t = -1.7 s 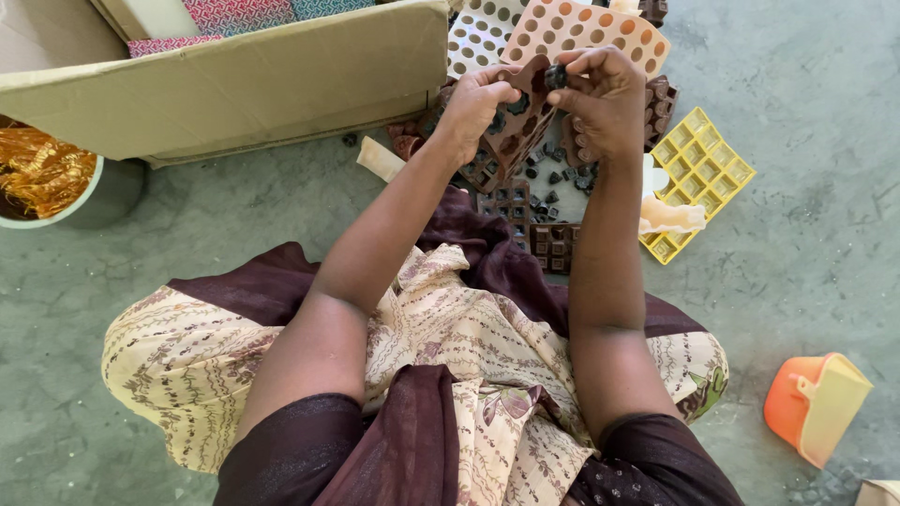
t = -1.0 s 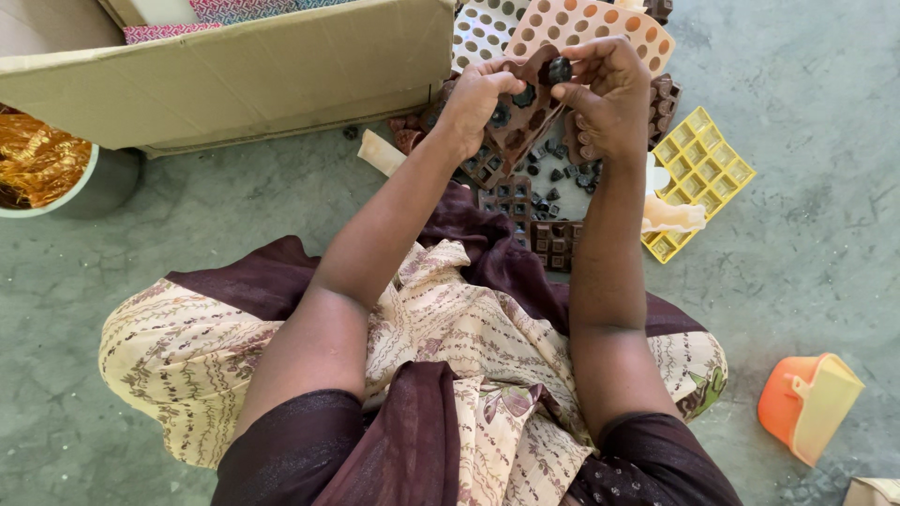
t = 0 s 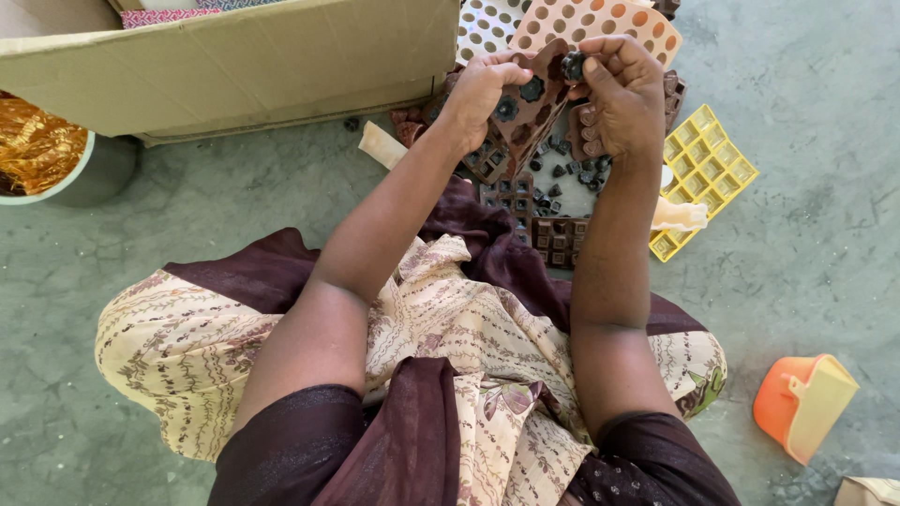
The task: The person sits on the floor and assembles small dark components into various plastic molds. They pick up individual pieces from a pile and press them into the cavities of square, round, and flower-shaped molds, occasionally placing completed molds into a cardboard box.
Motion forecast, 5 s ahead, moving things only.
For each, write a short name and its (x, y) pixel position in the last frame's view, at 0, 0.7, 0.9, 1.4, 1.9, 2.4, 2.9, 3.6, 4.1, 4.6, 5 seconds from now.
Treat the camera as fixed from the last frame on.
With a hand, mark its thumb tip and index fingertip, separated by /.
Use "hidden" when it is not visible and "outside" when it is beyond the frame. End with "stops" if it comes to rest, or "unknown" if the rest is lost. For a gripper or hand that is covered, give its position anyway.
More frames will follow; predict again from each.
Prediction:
brown flower-cavity silicone mold: (530, 104) (526, 105) (527, 106) (520, 109) (537, 117) (533, 109) (529, 113) (538, 109) (513, 114) (541, 97) (569, 81)
dark flower-shaped piece: (572, 66) (563, 73) (571, 74) (554, 73) (551, 73) (549, 73) (542, 69) hidden hidden hidden hidden
left hand: (526, 75)/(538, 66) (525, 73)/(543, 62) (525, 70)/(544, 59) (524, 71)/(541, 66) (540, 84)/(549, 60) (537, 79)/(541, 52) (530, 77)/(535, 51) (530, 94)/(532, 62) (521, 87)/(523, 89) unknown
right hand: (588, 59)/(585, 45) (578, 67)/(576, 59) (580, 65)/(586, 58) (555, 71)/(566, 59) (554, 76)/(556, 60) (553, 80)/(546, 58) (550, 73)/(547, 65) (581, 45)/(585, 57) (588, 80)/(581, 90) (557, 143)/(541, 125) (554, 170)/(539, 157)

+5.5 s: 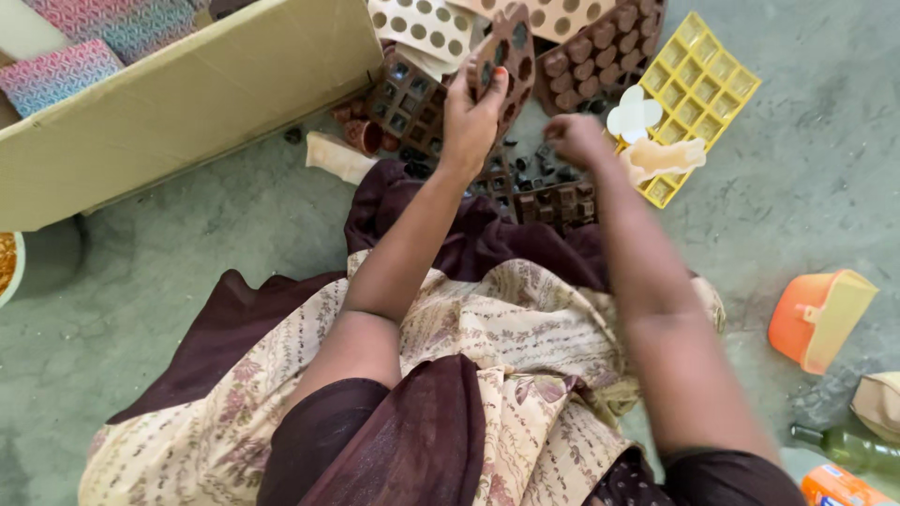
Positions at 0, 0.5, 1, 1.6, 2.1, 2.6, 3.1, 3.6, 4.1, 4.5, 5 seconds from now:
brown flower-cavity silicone mold: (503, 70) (471, 71) (522, 93) (499, 72) (487, 81) (488, 78) (492, 73) (499, 78) (522, 87) (522, 90) (525, 106)
dark flower-shaped piece: (520, 35) (487, 28) (540, 51) (516, 24) (506, 18) (498, 12) (508, 18) (518, 34) (545, 48) (548, 49) (549, 65)
dark square piece: hidden (530, 101) (579, 93) (584, 103) hidden hidden hidden hidden hidden hidden hidden
dark flower-shaped piece: hidden hidden hidden hidden hidden hidden hidden (564, 81) (544, 90) (552, 86) (508, 114)
left hand: (498, 71)/(502, 64) (471, 60)/(474, 64) (514, 74)/(524, 76) (491, 41)/(506, 49) (460, 39)/(469, 29) (462, 32)/(458, 39) (470, 35)/(481, 38) (475, 47)/(489, 50) (497, 52)/(522, 57) (486, 50)/(524, 51) (495, 53)/(519, 71)
right hand: (551, 142)/(544, 132) (541, 112)/(532, 88) (591, 99)/(588, 74) (589, 120)/(599, 93) (588, 155)/(577, 146) (559, 141)/(558, 134) (547, 155)/(557, 142) (565, 100)/(577, 74) (542, 114)/(562, 85) (541, 108)/(562, 90) (508, 135)/(516, 113)

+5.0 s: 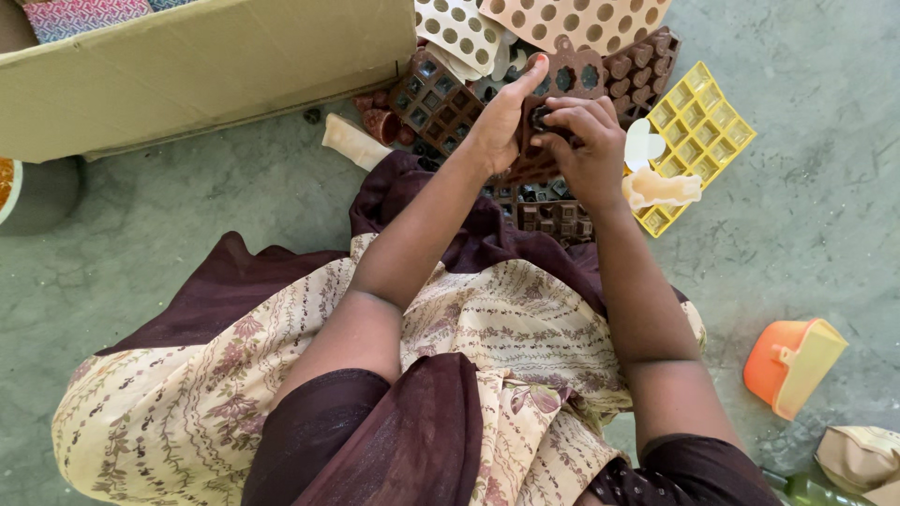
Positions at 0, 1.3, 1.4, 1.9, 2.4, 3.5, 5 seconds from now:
brown flower-cavity silicone mold: (560, 112) (551, 121) (547, 121) (560, 117) (533, 91) (504, 89) (520, 88)
dark flower-shaped piece: (589, 76) (581, 83) (583, 74) (592, 62) (560, 44) hidden (546, 40)
dark flower-shaped piece: (541, 118) hidden hidden (541, 105) hidden (491, 73) (509, 91)
white flower-shaped plastic piece: (643, 145) (643, 145) (643, 145) (643, 145) (643, 145) (666, 142) (675, 119)
yellow square-cavity tray: (685, 145) (685, 145) (685, 145) (685, 145) (685, 145) (685, 145) (729, 159)
left hand: (539, 56)/(558, 77) (540, 68)/(556, 80) (544, 80)/(553, 78) (543, 107)/(557, 55) (527, 89)/(527, 37) (496, 65)/(496, 18) (514, 81)/(517, 31)
right hand: (538, 139)/(550, 119) (537, 141)/(532, 121) (547, 134)/(536, 117) (617, 101)/(631, 73) (575, 171)/(575, 148) (603, 161)/(602, 148) (611, 173)/(615, 164)

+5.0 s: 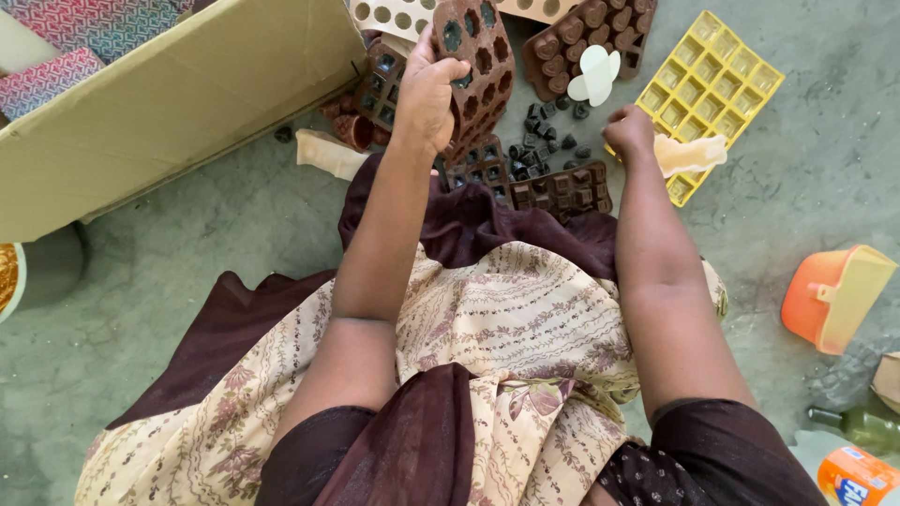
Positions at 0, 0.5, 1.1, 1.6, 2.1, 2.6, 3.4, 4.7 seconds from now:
brown flower-cavity silicone mold: (474, 70) (478, 72) (482, 85) (475, 94) (473, 85) (472, 99) (464, 101) (480, 97)
dark flower-shaped piece: (463, 76) (466, 77) (467, 76) (455, 79) (457, 71) (454, 81) (444, 81) (458, 89)
brown square-pattern silicone mold: (480, 171) (480, 171) (499, 181) (782, 113) (664, 137) stops
dark brown block-pattern silicone mold: (561, 193) (561, 193) (561, 193) (561, 193) (556, 190) (597, 109) (607, 130) (607, 130)
yellow square-cavity tray: (699, 107) (727, 140) stops
left hand: (465, 65)/(457, 10) (469, 66)/(467, 13) (470, 63)/(466, 12) (456, 66)/(453, 21) (457, 58)/(448, 43) (456, 67)/(455, 42) (443, 66)/(433, 54) (462, 75)/(457, 37)
right hand: (606, 130)/(610, 119) (529, 159)/(535, 142) (495, 167)/(507, 157) (651, 91)/(655, 74) (536, 182)/(532, 175) (581, 160)/(566, 140) (505, 233)/(497, 236) (541, 66)/(539, 55)

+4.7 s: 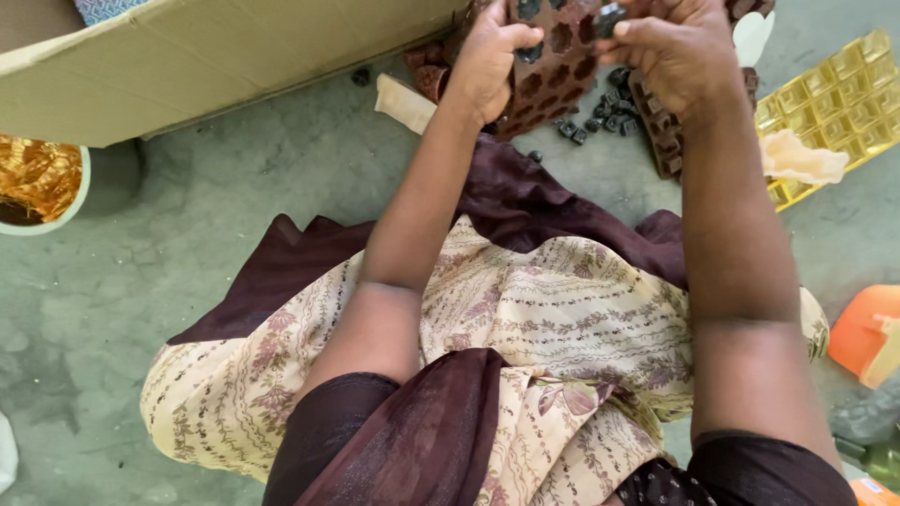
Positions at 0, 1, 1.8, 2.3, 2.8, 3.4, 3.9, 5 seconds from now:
brown flower-cavity silicone mold: (551, 59) (540, 69) (554, 81) (566, 79) (562, 63) (556, 41) outside (489, 2)
dark flower-shaped piece: (607, 21) (565, 35) (561, 50) hidden hidden hidden outside outside
left hand: (535, 33)/outside (539, 27)/(545, 30) (541, 46)/(541, 38) (548, 39)/(542, 44) unknown
right hand: (627, 26)/(626, 13) (580, 47)/(576, 43) (574, 55)/(580, 41) unknown

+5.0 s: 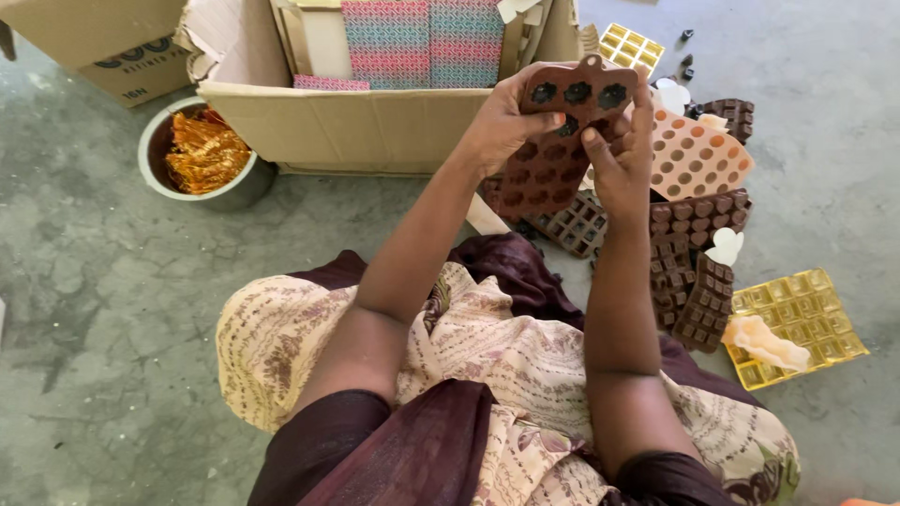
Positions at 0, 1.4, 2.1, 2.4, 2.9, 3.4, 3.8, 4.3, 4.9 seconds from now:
brown flower-cavity silicone mold: (560, 136) (554, 113) (553, 119) (554, 123) (552, 121) (545, 115) (561, 132) stops
dark flower-shaped piece: (612, 96) hidden hidden hidden (586, 51) (575, 49) (602, 80) (599, 75) (608, 88)
dark flower-shaped piece: (567, 125) (557, 80) (555, 82) (557, 88) (554, 91) (546, 91) (567, 116) (566, 114) (569, 120)
brown square-cavity mold with dark inserts: (570, 224) (662, 225) (672, 248) stops
left hand: (567, 120)/(571, 73) (540, 83)/(539, 77) (539, 85)/(537, 75) (542, 90)/(540, 78) (540, 92)/(538, 60) (535, 93)/(535, 67) (557, 111)/(558, 78) (556, 108)/(556, 78) (560, 113)/(563, 84)
right hand: (590, 129)/(639, 74) (672, 208)/(696, 210) (543, 215)/(541, 197) (551, 219)/(563, 217) (541, 217)/(540, 213) (613, 153)/(601, 155) (619, 105)/(615, 94) (609, 111)/(609, 97) (591, 122)/(594, 101)

